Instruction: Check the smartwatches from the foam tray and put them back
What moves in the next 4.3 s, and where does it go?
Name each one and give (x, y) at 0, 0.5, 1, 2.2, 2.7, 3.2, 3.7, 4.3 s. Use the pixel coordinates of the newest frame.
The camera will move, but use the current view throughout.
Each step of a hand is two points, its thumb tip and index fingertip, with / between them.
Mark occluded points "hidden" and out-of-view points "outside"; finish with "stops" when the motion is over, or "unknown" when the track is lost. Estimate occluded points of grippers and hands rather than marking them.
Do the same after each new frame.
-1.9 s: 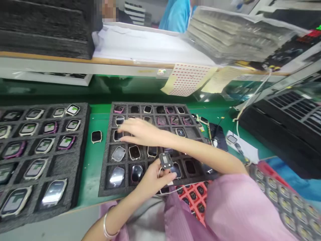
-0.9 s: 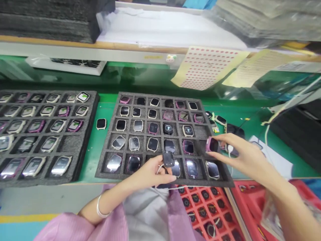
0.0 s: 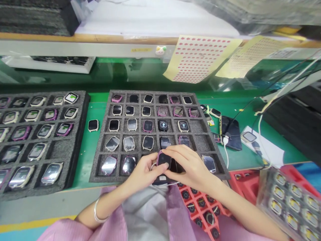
purple smartwatch: (164, 160) (164, 164) (164, 164) hidden (202, 143) stops
purple smartwatch: (184, 141) (184, 141) (184, 141) (188, 143) (166, 160) (167, 163) (164, 164) (165, 164)
left hand: (169, 163)/(171, 161) (172, 167)/(172, 169) (172, 169)/(171, 163) (163, 155)/(175, 164) (172, 165)/(172, 161) (174, 172)/(174, 164) (171, 166)/(171, 166) (172, 167)/(172, 161)
right hand: (166, 165)/(161, 152) (165, 171)/(161, 155) (165, 174)/(163, 155) (187, 148)/(183, 137) (166, 171)/(160, 156) (169, 169)/(161, 157) (163, 172)/(159, 155) (165, 175)/(159, 156)

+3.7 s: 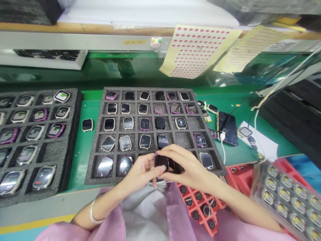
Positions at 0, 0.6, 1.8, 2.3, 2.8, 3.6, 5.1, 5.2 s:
purple smartwatch: (161, 163) (161, 162) (184, 139) stops
black smartwatch: (162, 141) (162, 141) (155, 157) (147, 157) (149, 156) (146, 158) (148, 161) (148, 162)
left hand: (168, 165)/(168, 165) (169, 166)/(169, 159) (156, 173)/(159, 155) (155, 161)/(157, 157) (157, 176)/(158, 154) (153, 160)/(156, 155) (154, 162)/(156, 154) (154, 163)/(156, 155)
right hand: (161, 171)/(156, 153) (163, 174)/(156, 155) (158, 162)/(152, 148) (150, 163)/(144, 151) (150, 163)/(145, 149) (148, 166)/(143, 149) (149, 169)/(144, 155) (149, 169)/(144, 154)

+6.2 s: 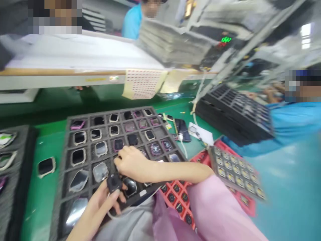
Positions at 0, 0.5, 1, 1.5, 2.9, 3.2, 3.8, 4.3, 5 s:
black charging puck with white cable: (114, 182) (115, 185) hidden hidden hidden (90, 188) hidden hidden hidden
silver smartwatch: (121, 163) (124, 167) (113, 180) (113, 183) (119, 182) (123, 160) stops
silver smartwatch: (101, 172) (101, 172) (101, 172) (101, 172) (101, 172) (101, 172) (106, 174) (97, 202) (91, 193)
left hand: (121, 187)/(121, 176) (122, 187)/(124, 172) (118, 182)/(120, 169) (116, 183)/(120, 175) (123, 184)/(124, 175) (98, 191)/(102, 184) unknown
right hand: (120, 166)/(122, 163) (122, 181)/(118, 158) (115, 189)/(103, 176) (114, 195)/(104, 179) (120, 192)/(111, 177) (121, 167)/(116, 156) (103, 185)/(99, 166) (101, 206)/(93, 188) (97, 202)/(84, 190)

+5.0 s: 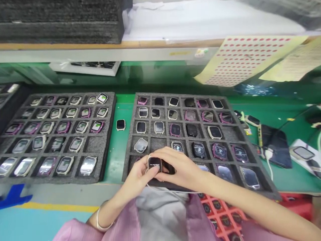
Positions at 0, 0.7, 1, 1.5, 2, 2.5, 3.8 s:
silver smartwatch: (154, 165) (153, 174) (153, 172) (157, 168) (159, 145) stops
silver smartwatch: (140, 145) (140, 145) (140, 145) (140, 145) (140, 145) (145, 138) (141, 162)
left hand: (159, 166)/(161, 162) (155, 178)/(161, 175) (157, 176)/(161, 171) (162, 179)/(162, 163) (137, 167)/(141, 159) (137, 168)/(139, 157) (142, 164)/(146, 159)
right hand: (156, 174)/(149, 159) (159, 176)/(149, 165) (160, 180)/(149, 163) (158, 176)/(153, 158) (148, 150)/(147, 139) (140, 146)/(140, 135) (139, 171)/(132, 157)

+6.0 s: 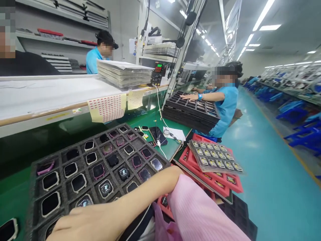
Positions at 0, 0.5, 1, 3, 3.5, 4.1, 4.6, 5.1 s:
dark-cased smartwatch: hidden hidden (70, 228) hidden hidden outside stops
purple smartwatch: (89, 227) (89, 227) (89, 227) (81, 233) (83, 228) (79, 221) stops
right hand: outside (72, 224)/(57, 239) (69, 233)/(61, 216) (81, 240)/(73, 219) (84, 236)/(81, 216) (81, 233)/(65, 216) (81, 232)/(69, 215) (80, 230)/(67, 217)

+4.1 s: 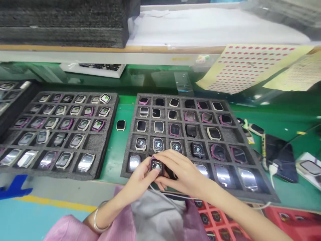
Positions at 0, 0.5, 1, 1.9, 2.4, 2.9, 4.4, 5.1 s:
silver smartwatch: hidden hidden hidden (184, 185) (192, 179) (187, 176) (176, 173) (178, 174)
right hand: (158, 177)/(153, 157) (158, 177)/(155, 158) (159, 177)/(156, 160) (184, 186)/(189, 181) (191, 193)/(190, 168) (193, 191)/(192, 170) (176, 182)/(174, 163) (178, 183)/(177, 165)

